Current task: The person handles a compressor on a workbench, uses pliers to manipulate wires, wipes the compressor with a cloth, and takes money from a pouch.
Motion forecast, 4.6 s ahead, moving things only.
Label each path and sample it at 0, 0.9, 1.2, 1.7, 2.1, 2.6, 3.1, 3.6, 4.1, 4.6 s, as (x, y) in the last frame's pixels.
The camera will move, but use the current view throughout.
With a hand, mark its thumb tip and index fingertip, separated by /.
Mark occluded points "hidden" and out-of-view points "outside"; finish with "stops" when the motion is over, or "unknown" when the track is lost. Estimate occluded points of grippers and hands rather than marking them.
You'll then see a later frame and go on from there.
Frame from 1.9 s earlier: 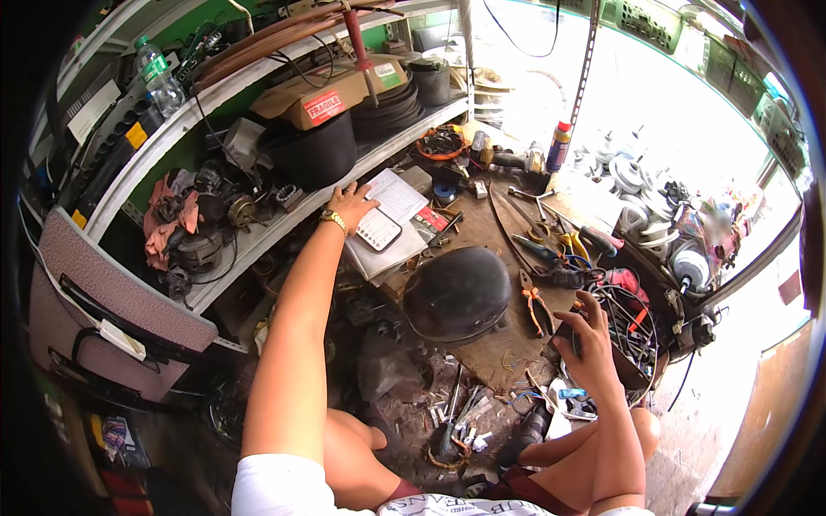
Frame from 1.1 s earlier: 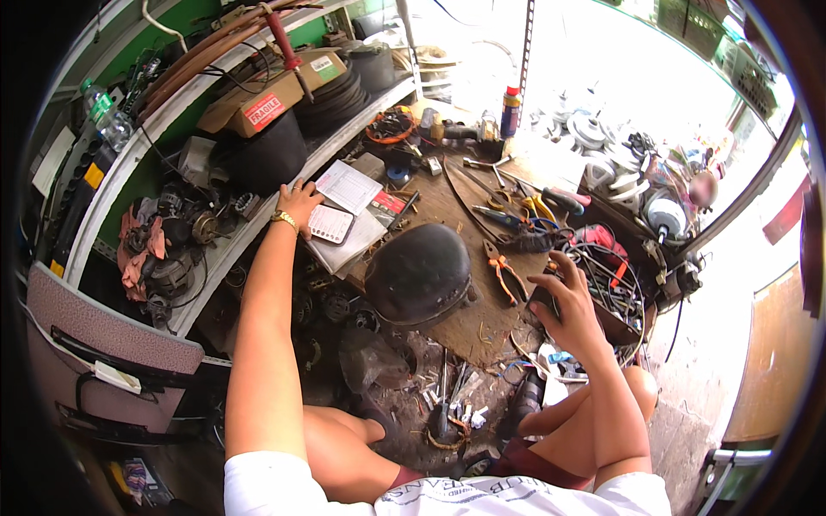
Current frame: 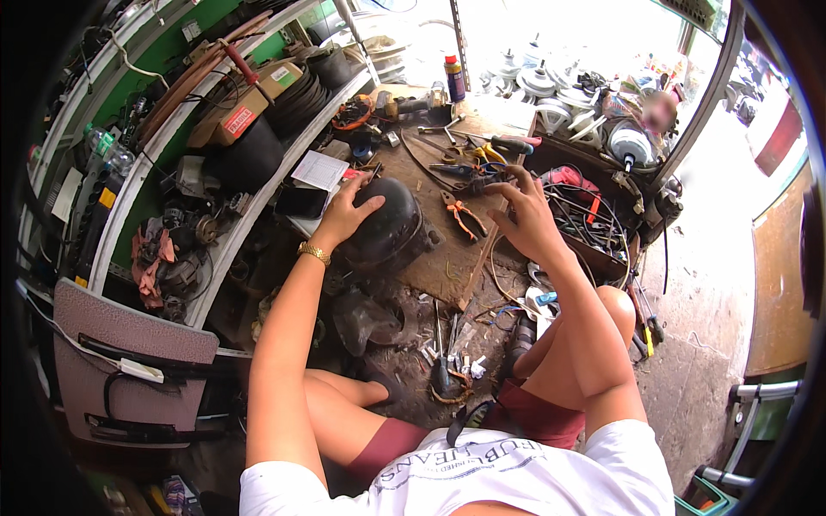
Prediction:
black dome compressor: (383, 226) (388, 229) (395, 228) (395, 232) (401, 223) (400, 223) (412, 234) stops
orange-handled pliers: (461, 214) (461, 214) (462, 210) (525, 203) hidden hidden hidden hidden hidden hidden
hacksaw with dark handle: (432, 165) (432, 165) (432, 165) (432, 165) (432, 165) (432, 165) (432, 165) (432, 165) (438, 162) (471, 207)
left hand: (382, 199)/(371, 174) (389, 204)/(392, 181) (407, 206)/(391, 178) (412, 224)/(401, 181) (404, 209)/(403, 177) (400, 186)/(395, 183) (419, 204)/(424, 191) (403, 203)/(404, 191) (400, 202)/(404, 192) (399, 193)/(397, 189)
right hand: (495, 215)/(491, 187) (482, 239)/(482, 217) (463, 234)/(470, 209) (521, 210)/(530, 214) (572, 203)/(580, 191) (557, 191)/(562, 177) (539, 212)/(540, 203) (472, 249)/(472, 252) (471, 194)/(462, 186) (516, 254)/(517, 247)

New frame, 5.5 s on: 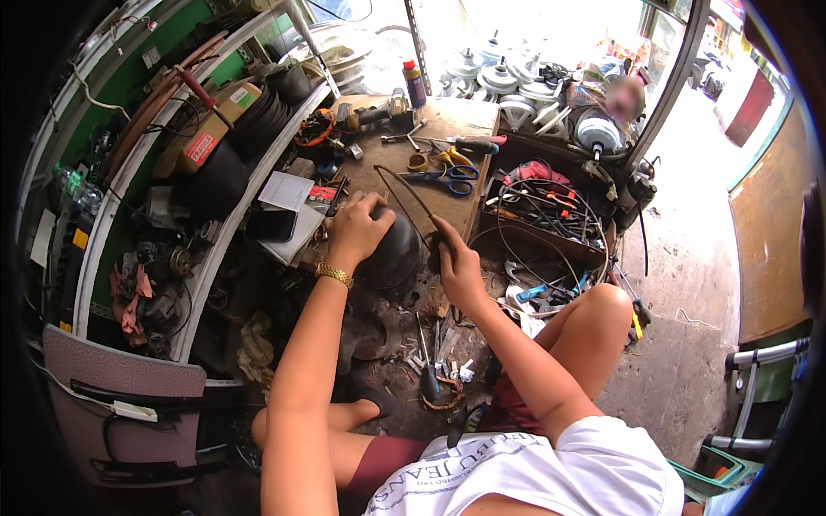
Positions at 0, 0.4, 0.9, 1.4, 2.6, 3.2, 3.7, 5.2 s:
hacksaw with dark handle: (412, 210) (412, 208) (418, 236) (430, 249) (420, 227) (431, 253) stops
right hand: (444, 248)/(441, 217) (448, 253)/(443, 222) (454, 279)/(448, 250) (470, 301)/(463, 272) (454, 274)/(447, 247) (475, 299)/(466, 269) (475, 292)/(467, 263) (476, 301)/(467, 274)

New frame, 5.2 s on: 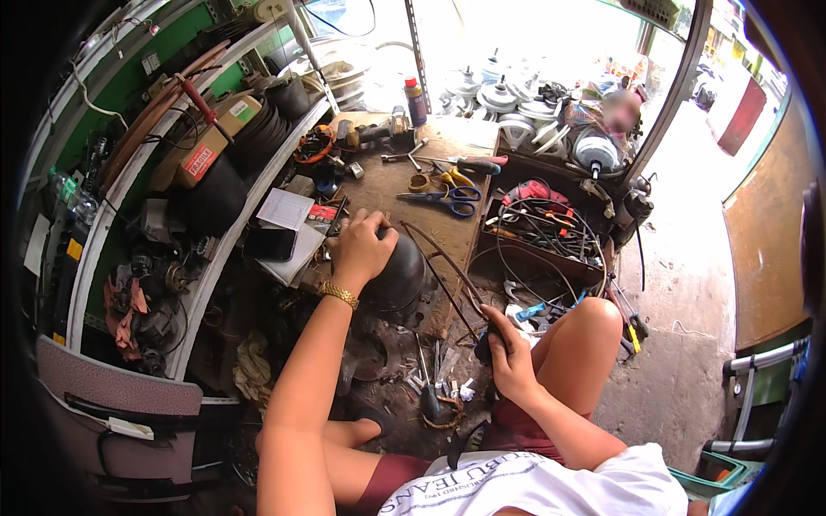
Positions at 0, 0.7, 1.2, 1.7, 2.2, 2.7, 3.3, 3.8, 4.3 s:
orange-handled pliers: hidden hidden hidden hidden (563, 222) (581, 231) (483, 286) (447, 275) (446, 276)
hacksaw with dark handle: (449, 280) (442, 236) (469, 325) (471, 336) stops
right hand: (487, 324)/(480, 297) (481, 260)/(481, 236) (463, 357)/(470, 341) (499, 289)/(499, 287) (560, 227)/(562, 225) (572, 236)/(578, 236) (483, 310)/(483, 278) (453, 310)/(457, 277) (446, 303)/(459, 268)

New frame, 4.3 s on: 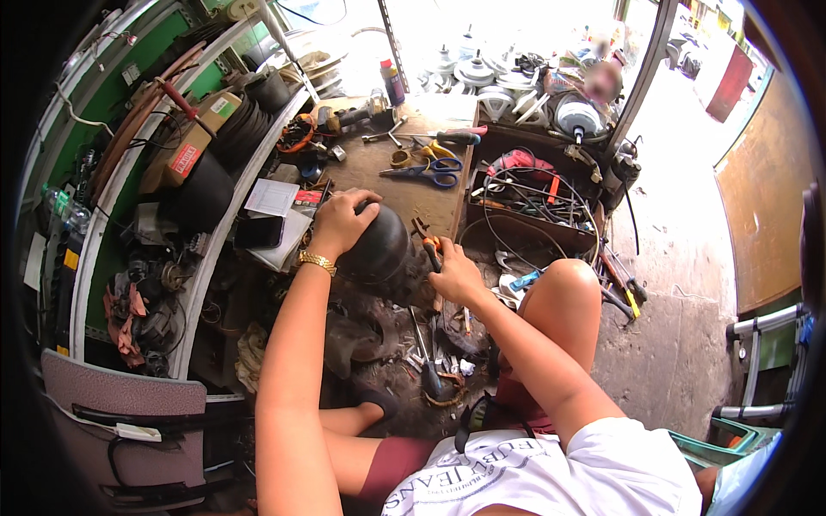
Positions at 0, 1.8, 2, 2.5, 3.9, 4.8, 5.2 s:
orange-handled pliers: (431, 248) (441, 250) (430, 265) (431, 270) (450, 339) (498, 269) (534, 188)
left hand: (374, 207)/(374, 201) (372, 210)/(373, 203) (373, 210)/(373, 204) (373, 208)/(373, 204) (424, 328)/(431, 306) (353, 340)/(331, 347) (377, 351)/(382, 347)
right hand: (433, 274)/(443, 239) (447, 276)/(448, 259) (440, 275)/(429, 280) (436, 278)/(431, 284) (476, 357)/(437, 358) (521, 284)/(480, 266) (549, 188)/(524, 173)

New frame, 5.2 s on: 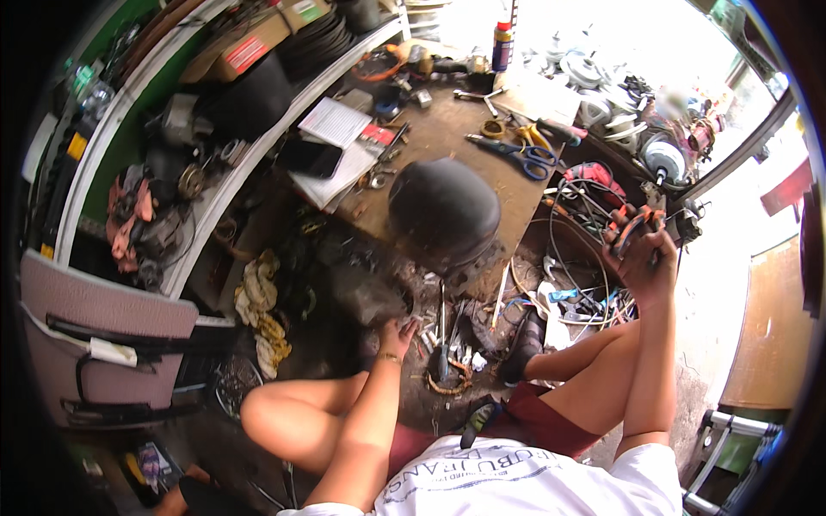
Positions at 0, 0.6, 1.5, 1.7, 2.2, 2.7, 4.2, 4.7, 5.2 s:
black dome compressor: (444, 213) (444, 213) (454, 219) (456, 220) (454, 222) (446, 219) (462, 206) stops
orange-handled pliers: (638, 226) (636, 218) (567, 266) (565, 276) (540, 281) hidden (542, 292) stops
hacksaw with dark handle: (496, 307) (496, 307) (496, 307) (496, 307) (496, 307) (496, 307) (500, 303) (523, 289) (604, 278)
left hand: (395, 316)/(400, 312) (374, 248)/(380, 247) (481, 197)/(466, 167) (488, 209)/(480, 176) (478, 223)/(482, 187) (465, 238)/(474, 190) (494, 193)/(483, 165) (490, 188)/(482, 165) (489, 169)/(479, 160)
right hand: (653, 234)/(632, 206) (639, 243)/(624, 216) (556, 290)/(561, 254) (545, 296)/(545, 268) (523, 300)/(531, 277) (530, 271)/(550, 258) (478, 335)/(481, 326) (505, 323)/(516, 305) (591, 321)/(609, 302)

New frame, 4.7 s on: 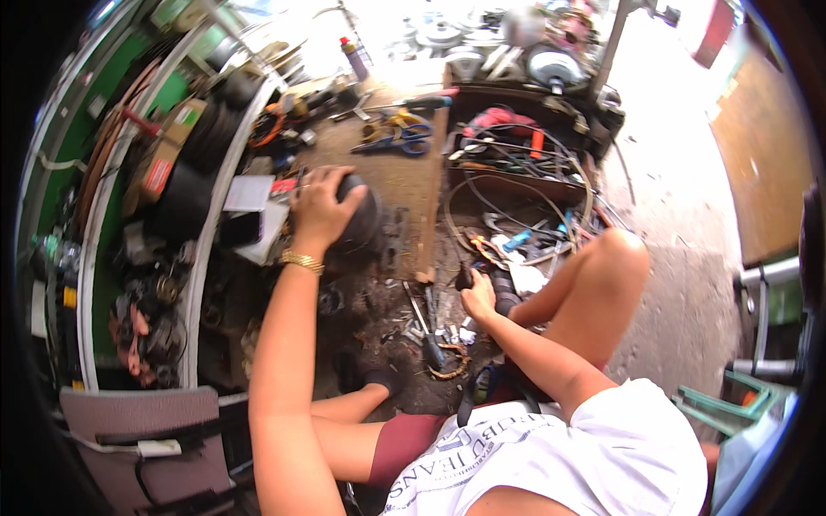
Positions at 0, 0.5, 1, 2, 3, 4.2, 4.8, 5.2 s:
hacksaw with dark handle: (460, 254) (476, 207) (410, 210) (393, 169) (385, 170) (392, 204) (388, 167) (389, 168)
left hand: (362, 187)/(351, 171) (351, 173)/(346, 169) (348, 173)/(343, 171) (362, 179)/(350, 174) (356, 177)/(343, 176) stops
right hand: (468, 291)/(473, 270) (519, 253)/(532, 226) (463, 243)/(463, 218) (426, 228)/(433, 196) (402, 205)/(416, 175) (425, 251)/(435, 212) (410, 218)/(421, 177) (413, 209)/(423, 175)

